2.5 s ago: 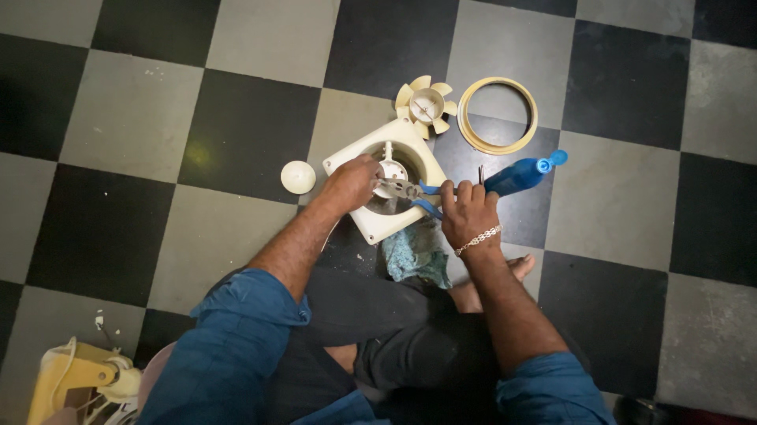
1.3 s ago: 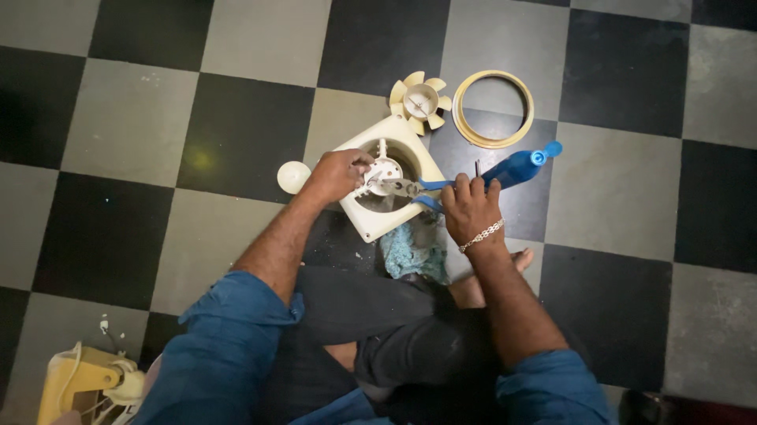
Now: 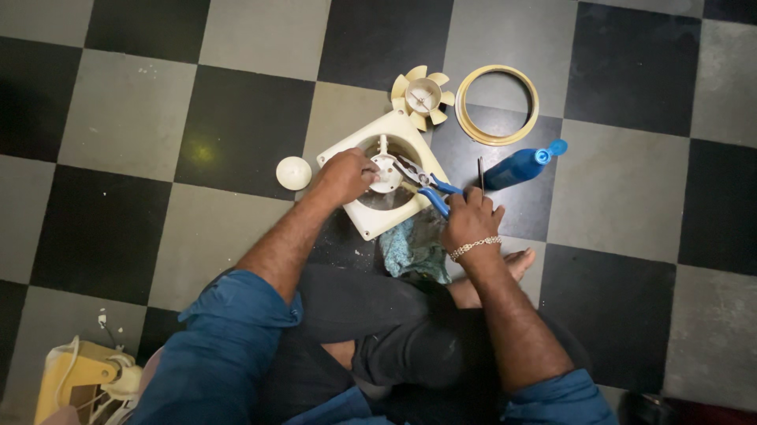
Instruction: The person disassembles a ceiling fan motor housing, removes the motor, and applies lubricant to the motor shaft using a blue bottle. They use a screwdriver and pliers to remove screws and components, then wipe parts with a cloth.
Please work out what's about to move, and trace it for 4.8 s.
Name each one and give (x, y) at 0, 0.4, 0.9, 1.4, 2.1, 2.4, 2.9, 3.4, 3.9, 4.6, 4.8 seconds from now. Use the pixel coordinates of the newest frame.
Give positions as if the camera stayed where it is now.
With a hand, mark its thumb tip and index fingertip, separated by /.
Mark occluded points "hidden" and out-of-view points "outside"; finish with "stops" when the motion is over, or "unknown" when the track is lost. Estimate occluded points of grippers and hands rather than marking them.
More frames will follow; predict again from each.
blue-handled pliers: (429, 187) (424, 190) (423, 188) (413, 188) (411, 190) (409, 186) (406, 190) (411, 189) (414, 190) (468, 211) (458, 200)
right hand: (454, 216)/(454, 202) (446, 224)/(450, 209) (450, 211)/(453, 199) (444, 212)/(446, 196) (444, 205)/(446, 197) (443, 203)/(448, 194) (445, 204)/(448, 185) (447, 201)/(451, 186) (446, 206)/(447, 193) (461, 224)/(474, 224) (445, 206)/(451, 208)

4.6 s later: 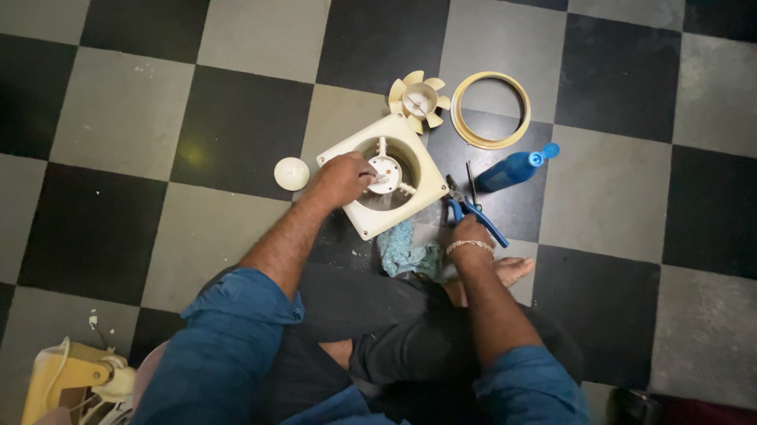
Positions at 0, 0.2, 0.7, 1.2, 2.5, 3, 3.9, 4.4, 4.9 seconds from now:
blue-handled pliers: (464, 208) (459, 192) stops
right hand: (456, 226)/(468, 226) (440, 207)/(446, 210) (384, 181)/(386, 177) (417, 167)/(422, 167) (377, 185)/(375, 179) (406, 178)/(402, 174) (461, 175)/(466, 182) (383, 185)/(382, 182) (380, 184)/(382, 183)

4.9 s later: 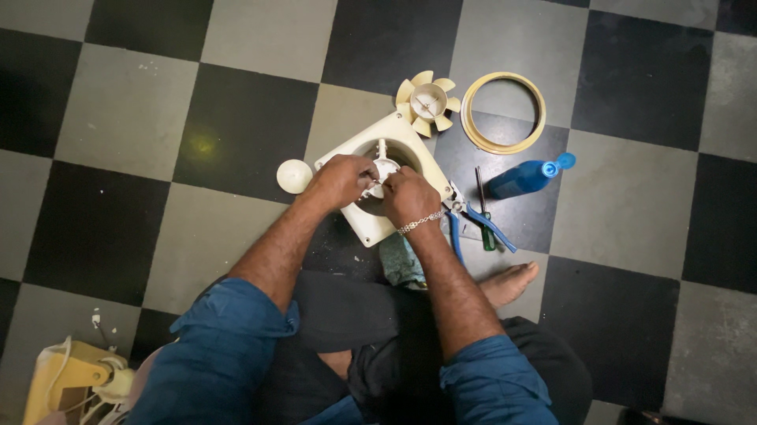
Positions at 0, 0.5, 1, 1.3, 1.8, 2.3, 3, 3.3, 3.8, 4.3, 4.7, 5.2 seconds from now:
right hand: (386, 187)/(388, 186) (388, 186)/(391, 182) (385, 189)/(386, 176) (381, 187)/(386, 177) (388, 188)/(392, 179) (382, 179)/(388, 178) (392, 174)/(394, 171) (382, 179)/(389, 178) (384, 183)/(386, 178) stops

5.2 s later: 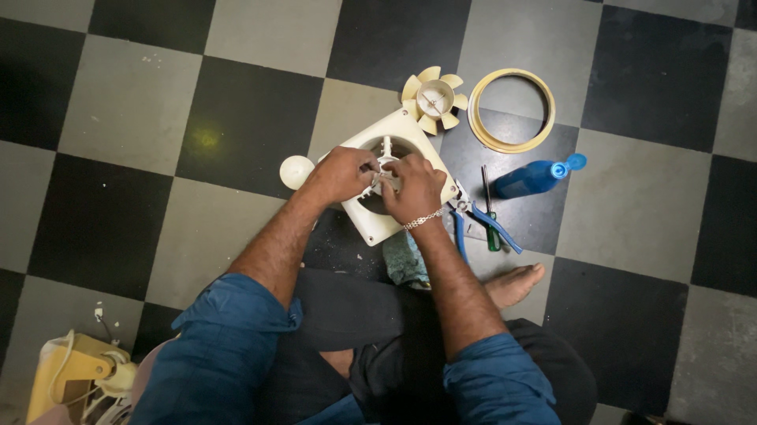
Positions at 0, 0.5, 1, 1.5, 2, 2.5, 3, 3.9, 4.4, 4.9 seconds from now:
cream square fan housing with motor and cord: (388, 177) (388, 177) (388, 176) (386, 174) (404, 191) (411, 162) (417, 170) (421, 144) (382, 210) (391, 210)
left hand: (372, 174)/(376, 168) (372, 180)/(369, 173) (323, 191)/(320, 185) (345, 199)/(346, 194) (351, 170)/(369, 152) (355, 142)/(367, 164) (356, 145)/(370, 163) (388, 166)/(378, 154) (352, 146)/(339, 112) (372, 153)/(359, 142)
right hand: (385, 182)/(388, 169) (385, 184)/(390, 178) (411, 164)/(417, 151) (428, 168)/(438, 145) (452, 162)/(454, 178) (493, 129)/(487, 160) (491, 137)/(479, 162) (405, 170)/(426, 142) (388, 184)/(387, 160) (407, 188)/(405, 169)

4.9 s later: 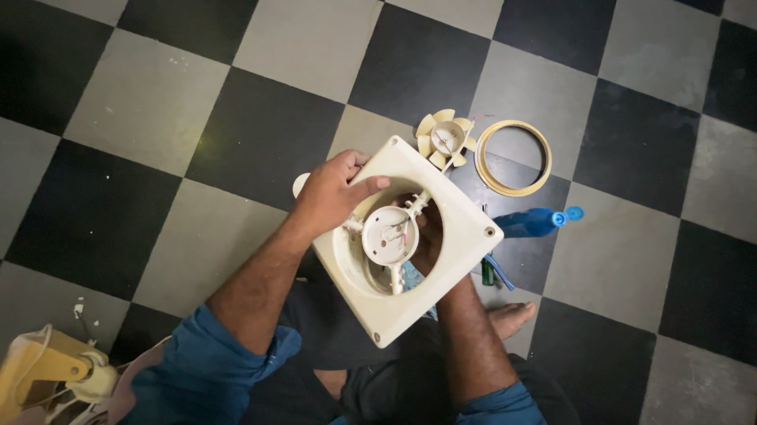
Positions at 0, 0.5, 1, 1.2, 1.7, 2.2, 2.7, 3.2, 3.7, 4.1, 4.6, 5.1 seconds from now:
cream square fan housing with motor and cord: (400, 238) (399, 238) (399, 236) (400, 237) (410, 220) (400, 237) (395, 229) (383, 234) (385, 245) (383, 230) (387, 224) (387, 220)
left hand: (388, 181)/(374, 168) (385, 180)/(375, 166) (384, 178)/(381, 163) (384, 178)/(382, 165) (381, 162)/(382, 152) (401, 200)/(384, 172) (395, 199)/(384, 166) (383, 199)/(377, 167) (391, 221)/(391, 186) (388, 200)/(380, 168) (389, 186)/(375, 163) (384, 182)/(365, 163)
right hand: (414, 217)/(412, 198) (416, 214)/(413, 197) (421, 211)/(417, 198) (423, 208)/(419, 196) (436, 197)/(422, 190) (487, 190)/(478, 199) (439, 213)/(430, 223) (476, 187)/(473, 189) (438, 194)/(417, 198) (454, 184)/(453, 183) (442, 189)/(446, 202) (456, 192)/(463, 196)

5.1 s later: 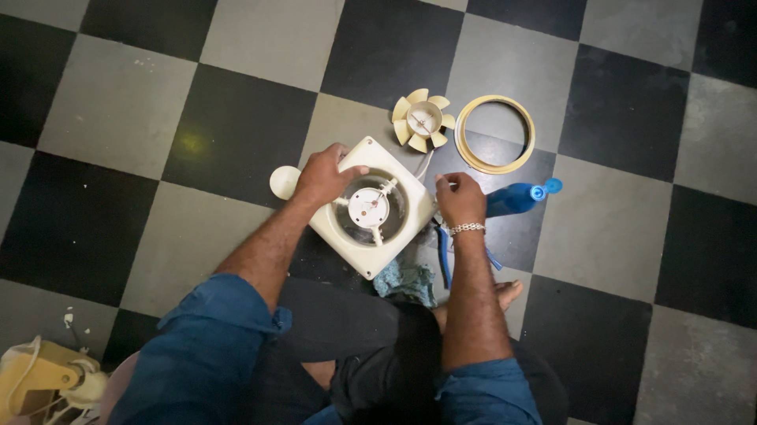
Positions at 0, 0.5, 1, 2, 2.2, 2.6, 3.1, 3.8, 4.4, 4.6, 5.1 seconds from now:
small purple and white packet: hidden hidden hidden hidden hidden (364, 208) (394, 186) (137, 151) (96, 238) stops
left hand: (367, 171)/(348, 153) (366, 165)/(344, 145) (378, 158)/(363, 174) (384, 165)/(394, 185) (384, 167)/(393, 186) (369, 161)/(386, 176) (377, 171)/(387, 167) (149, 156)/(140, 152) (193, 132)/(173, 130) (268, 106)/(274, 110) (374, 187)/(373, 188)
right hand: (438, 176)/(446, 181) (448, 179)/(445, 175) (438, 177)/(434, 164) (276, 343)/(274, 321) (281, 339)/(280, 319) (378, 203)/(375, 186) (415, 166)/(400, 180) (410, 186)/(425, 185) (416, 184)/(426, 184) (444, 178)/(450, 180) (482, 214)/(490, 215)

